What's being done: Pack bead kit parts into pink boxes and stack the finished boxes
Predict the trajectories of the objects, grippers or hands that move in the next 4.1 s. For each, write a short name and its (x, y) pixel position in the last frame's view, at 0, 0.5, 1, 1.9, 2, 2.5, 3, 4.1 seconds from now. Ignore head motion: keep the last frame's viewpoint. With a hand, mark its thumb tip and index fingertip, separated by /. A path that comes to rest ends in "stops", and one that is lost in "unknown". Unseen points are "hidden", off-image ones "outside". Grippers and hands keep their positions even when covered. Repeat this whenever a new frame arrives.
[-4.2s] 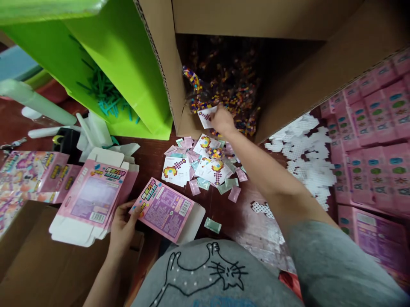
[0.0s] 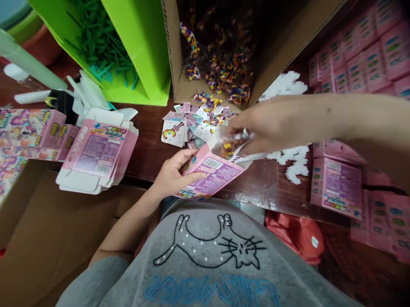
pink bead kit box: (210, 174) (207, 173) (204, 170) (187, 153) (188, 154) (190, 145) (196, 141) (161, 138)
bag of colorful beads: hidden (217, 138) (205, 130) (185, 117) (187, 121) (199, 115) hidden (124, 129)
white pattern card: hidden (243, 145) (241, 140) (200, 125) (206, 128) (215, 160) (215, 160) (210, 160)
white plastic pegboard: hidden (272, 149) (266, 126) (204, 83) (200, 95) hidden hidden hidden
left hand: (205, 176)/(199, 151) (203, 168)/(197, 146) (199, 166)/(195, 146) (183, 149)/(176, 137) (183, 150)/(176, 137) (190, 142)/(183, 129) (197, 143)/(188, 127) (159, 149)/(148, 149)

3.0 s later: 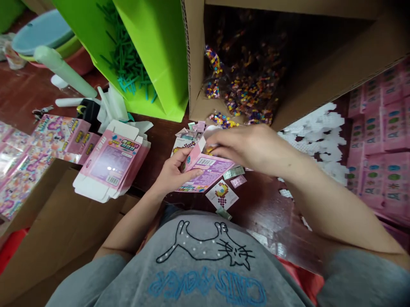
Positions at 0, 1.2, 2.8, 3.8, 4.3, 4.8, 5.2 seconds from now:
pink bead kit box: (204, 171) (169, 160) (171, 169) (159, 170) (161, 184) (163, 183) (155, 181)
bag of colorful beads: hidden (136, 148) (151, 177) (157, 165) (158, 162) (160, 162) (152, 174)
teal plastic tools: hidden hidden hidden hidden (128, 102) (157, 104) (168, 126)
left hand: (204, 174)/(198, 153) (166, 172)/(156, 169) (169, 187)/(157, 169) (165, 187)/(151, 161) (153, 178)/(150, 168) (153, 177)/(152, 168) (148, 189)/(140, 178)
right hand: (216, 148)/(209, 148) (224, 183)/(219, 171) (169, 189)/(152, 177) unknown

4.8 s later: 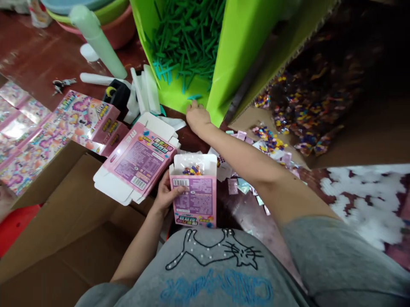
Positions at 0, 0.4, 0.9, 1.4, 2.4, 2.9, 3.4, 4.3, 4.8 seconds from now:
pink bead kit box: (193, 196) (186, 192) (242, 232) (244, 222) (233, 218) (236, 214) (245, 227) (253, 228) (253, 235)
bag of colorful beads: (192, 170) (183, 184) (205, 203) (245, 238) (231, 204) (231, 202) (242, 212) (239, 229) hidden
teal plastic tools: (195, 99) (211, 131) (246, 177) (352, 293) (292, 232) (328, 214) (266, 205) outside hidden
left hand: (186, 188)/(179, 173) (180, 202)/(167, 185) (219, 243)/(215, 230) (223, 232)/(227, 220) (225, 234)/(214, 201) (229, 233)/(215, 197) (236, 243)/(224, 204) (232, 249)/(231, 223) (230, 250)/(231, 234)
right hand: (187, 112)/(185, 107) (217, 140)/(212, 140) (256, 186)/(251, 181) (313, 259)/(303, 241) (288, 250)/(273, 204) (309, 253)/(300, 213) (296, 216)/(289, 194) outside/(324, 245) unknown

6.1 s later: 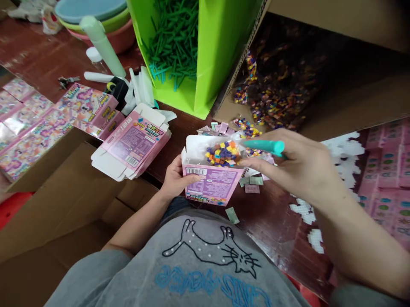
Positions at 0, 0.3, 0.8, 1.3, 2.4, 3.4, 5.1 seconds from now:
pink bead kit box: (211, 179) (211, 177) (211, 179) (220, 187) (218, 193) (216, 201) hidden
pink bead kit box: (131, 143) (131, 143) (131, 143) (131, 143) (131, 143) (131, 143) (157, 148)
bag of colorful beads: (223, 153) (218, 163) (208, 167) (223, 174) hidden hidden hidden
teal plastic tools: (263, 147) (242, 178) (227, 169) (215, 164) (224, 172) hidden hidden
left hand: (202, 179)/(194, 162) (207, 182)/(197, 160) (211, 186)/(202, 161) (218, 192)/(211, 166) (213, 190)/(205, 161) (211, 182)/(207, 177) (146, 146)/(131, 128)
right hand: (242, 158)/(244, 145) (242, 171)/(233, 167) (225, 171)/(230, 161) (217, 167)/(222, 171) (238, 186)/(244, 163) (233, 189)/(234, 185) unknown

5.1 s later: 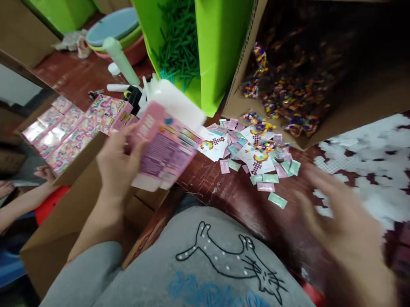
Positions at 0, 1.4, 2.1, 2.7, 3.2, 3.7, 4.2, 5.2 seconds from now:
pink bead kit box: (165, 145) (232, 182) (227, 182) (192, 177) (190, 181) (190, 181) (187, 182) (182, 182)
white pattern card: hidden hidden hidden (252, 131) (252, 132) (251, 132) (241, 126) (245, 127)
left hand: (154, 142)/(141, 127) (226, 156)/(222, 157) (219, 163)/(216, 158) (181, 177)/(184, 154) (184, 180)/(204, 164) (185, 177)/(201, 164) (184, 177)/(196, 165) (181, 177)/(192, 166)

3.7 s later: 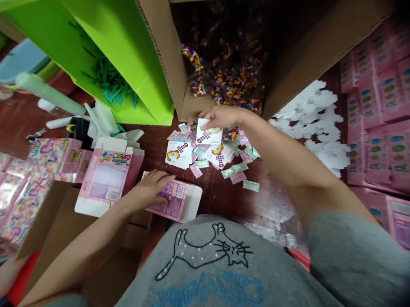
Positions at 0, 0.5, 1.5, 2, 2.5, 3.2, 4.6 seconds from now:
pink bead kit box: (170, 198) (166, 200) (163, 201) (176, 193) (194, 181) (193, 188) (163, 165)
white pattern card: (209, 132) (197, 131) (203, 129) (281, 136) (273, 170) (266, 181) (161, 199)
bag of colorful beads: hidden hidden hidden (260, 129) (282, 153) (268, 156) hidden
white plastic pegboard: hidden hidden hidden hidden hidden (286, 193) (138, 168)
left hand: (162, 198)/(174, 178) (161, 198)/(169, 182) (159, 199)/(167, 183) unknown
right hand: (201, 130)/(204, 130) (195, 131)/(198, 131) (194, 125)/(200, 117) (264, 138)/(266, 133) (270, 164)/(282, 156) (254, 163)/(262, 140) (153, 176)/(126, 162)

